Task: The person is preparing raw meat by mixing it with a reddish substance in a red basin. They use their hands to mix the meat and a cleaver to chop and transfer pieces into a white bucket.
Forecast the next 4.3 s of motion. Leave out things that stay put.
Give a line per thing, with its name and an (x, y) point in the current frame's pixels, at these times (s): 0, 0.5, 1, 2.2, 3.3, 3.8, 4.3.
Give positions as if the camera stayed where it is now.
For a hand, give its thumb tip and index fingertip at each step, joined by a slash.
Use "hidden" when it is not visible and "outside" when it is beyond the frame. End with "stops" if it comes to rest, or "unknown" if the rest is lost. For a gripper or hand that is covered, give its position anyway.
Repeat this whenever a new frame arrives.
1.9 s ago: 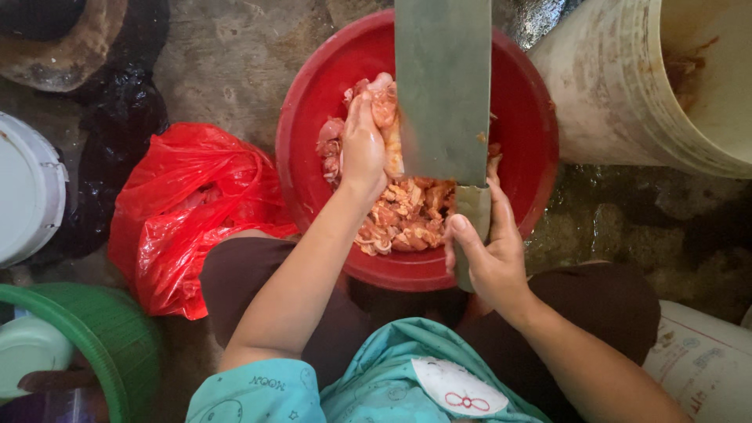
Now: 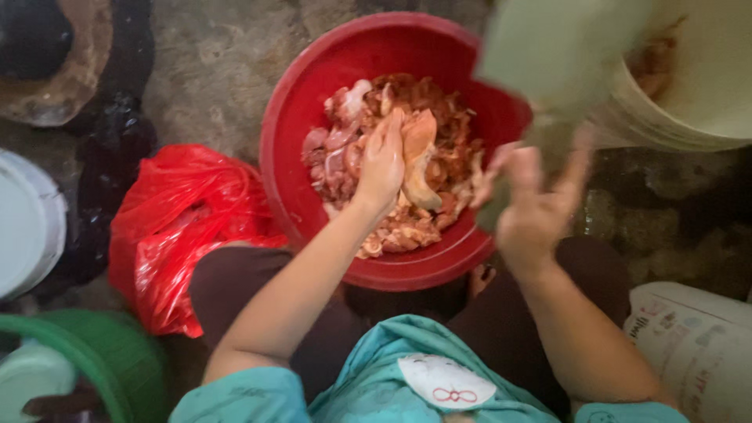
cleaver with gray-green handle: (564, 65) (733, 244) (724, 240) (749, 176) outside outside (733, 190)
large raw meat piece with skin: (419, 153) (631, 54) hidden hidden hidden hidden hidden
reddish raw meat chunk: hidden hidden hidden (429, 132) (395, 105) (395, 105) hidden
left hand: (397, 109)/(406, 100) (469, 38)/(465, 31) (458, 129)/(453, 112) (425, 123)/(425, 119) (436, 132)/(432, 119) (462, 147)/(448, 120) (384, 216)/(382, 179)
right hand: (525, 156)/(574, 114) outside outside/(735, 231) (708, 206)/outside (735, 194)/outside (712, 186)/(737, 173) (715, 205)/(740, 183)

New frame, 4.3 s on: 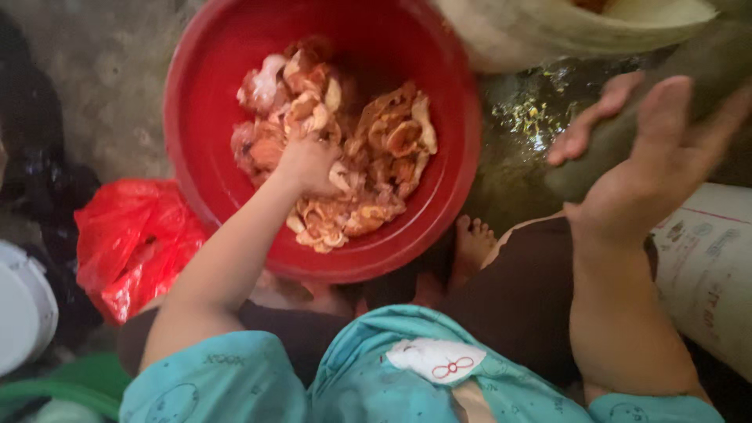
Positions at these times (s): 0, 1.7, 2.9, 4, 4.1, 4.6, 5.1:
cleaver with gray-green handle: (693, 76) (694, 110) (691, 101) (703, 14) (701, 13) (729, 29) (699, 108)
pink raw meat piece: hidden hidden hidden hidden hidden (359, 111) outside
left hand: (344, 195)/(333, 154) (379, 27)/(371, 15) outside (417, 108)/(399, 88) (409, 114)/(408, 103) (365, 119)/(365, 87) outside
right hand: (667, 107)/(706, 62) (728, 80)/outside (735, 83)/(736, 62) (658, 72)/(695, 26) (651, 72)/(690, 29) (677, 79)/(714, 37) (749, 89)/outside

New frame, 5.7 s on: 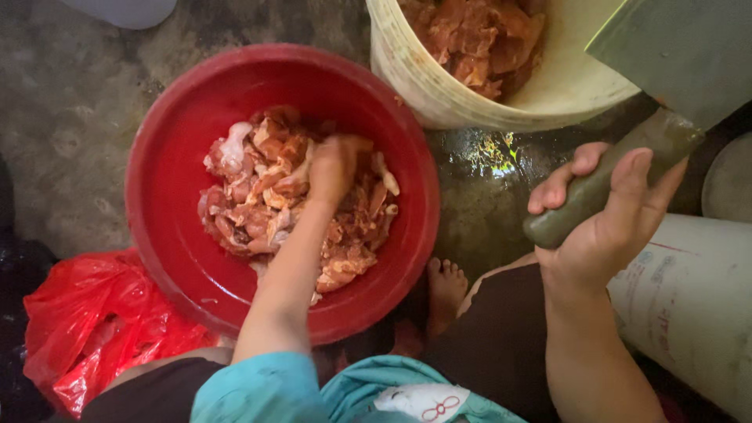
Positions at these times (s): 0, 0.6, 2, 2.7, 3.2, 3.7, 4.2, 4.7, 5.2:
cleaver with gray-green handle: (681, 88) (622, 205) (702, 71) (668, 96) (696, 96) (635, 180) (640, 90) (632, 102) (626, 180)
handful of seasoned meat: hidden hidden hidden (320, 190) (307, 186) (519, 52) hidden hidden hidden
right hand: (639, 167)/(647, 141) (667, 185)/(626, 191) (644, 157)/(663, 131) (647, 163)/(686, 127) (651, 161)/(684, 122) (677, 167)/(662, 156) (638, 158)/(658, 128) (635, 171)/(647, 142) (673, 150)/(639, 154)

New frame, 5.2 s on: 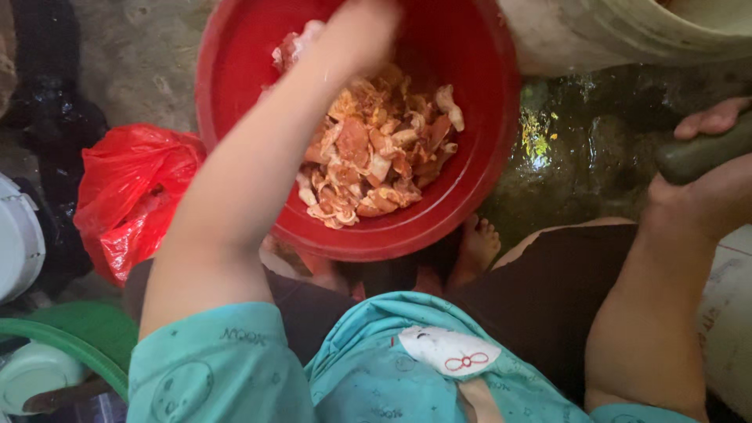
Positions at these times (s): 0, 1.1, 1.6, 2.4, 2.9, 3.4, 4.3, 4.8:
cleaver with gray-green handle: (709, 153) (700, 161) (719, 154) (722, 178) (716, 162) (705, 147) outside outside
orange raw meat piece: hidden (371, 139) (391, 74) outside outside outside hidden hidden
raw meat piece with pale skin: hidden hidden hidden hidden (404, 55) (387, 54) hidden hidden
left hand: (377, 30)/(379, 16) (379, 138)/(378, 134) (368, 36)/(391, 50) (372, 31)/(355, 34) (403, 65)/(398, 49) (381, 56)/(393, 38) (409, 84)/(415, 59) (381, 16)/(391, 5)
right hand: outside/(735, 127) outside/(719, 135) outside/(732, 146) outside outside/(737, 141) outside/(715, 131) outside outside/(740, 89)

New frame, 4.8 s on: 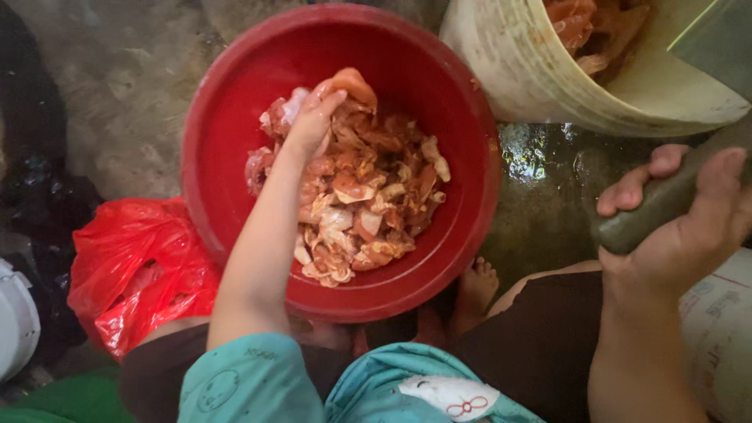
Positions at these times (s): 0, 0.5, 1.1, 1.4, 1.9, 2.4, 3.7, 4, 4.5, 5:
cleaver with gray-green handle: (717, 135) (702, 215) (693, 196) (705, 185) outside outside (716, 191) (698, 189) (685, 196) (693, 216)
handful of orange meat slices: hidden hidden hidden (382, 131) (372, 149) (349, 131) (600, 38) hidden hidden hidden
left hand: (345, 91)/(353, 78) (402, 38)/(403, 35) (390, 157)/(382, 130) (389, 141)/(387, 111) (351, 149)/(363, 135) (338, 119)/(361, 110) (409, 49)/(405, 49) (408, 130)/(405, 118) (387, 54)/(392, 53) (341, 110)/(337, 98)
right hand: (722, 172)/(699, 166) outside/(732, 189) (741, 181)/(695, 187) (743, 181)/(718, 179) (739, 178)/outside (738, 185)/outside outside/(737, 179) outside/(718, 176) (745, 181)/(693, 187) (749, 196)/(701, 201)

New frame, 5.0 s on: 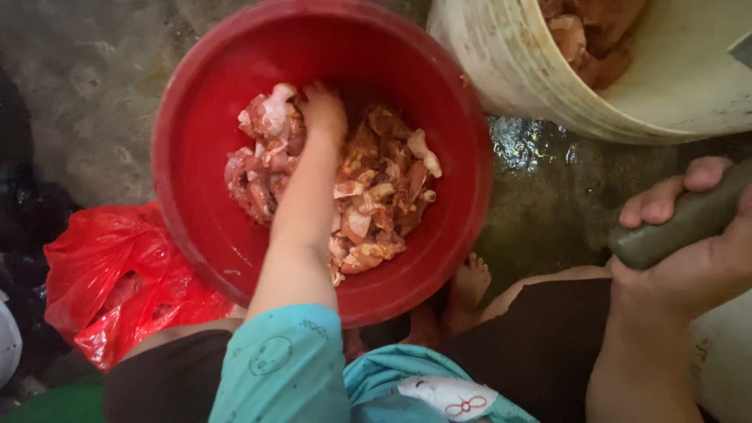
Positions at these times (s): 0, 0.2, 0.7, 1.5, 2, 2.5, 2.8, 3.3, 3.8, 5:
cleaver with gray-green handle: (693, 223) (704, 193) outside (707, 236) (675, 216) (671, 212) (661, 220) (660, 213) (660, 203) (691, 182)
small seasoned meat piece: hidden hidden hidden hidden hidden hidden hidden hidden (357, 188) (348, 122)
left hand: (332, 107)/(328, 94) (337, 115)/(335, 94) (338, 113)/(335, 106) (371, 1)/(370, 21) (341, 139)/(325, 131) (368, 161)/(354, 140) (367, 186)/(361, 164) (354, 193)/(346, 180) (355, 201)/(358, 170) (332, 83)/(341, 87)
right hand: (751, 204)/(702, 207) (746, 193)/(700, 198) (725, 203)/(747, 172) outside (732, 204)/(695, 204) (727, 198)/(680, 201) (718, 199)/(673, 203) (711, 194)/(668, 200) (720, 183)/(674, 190) outside/(715, 161)

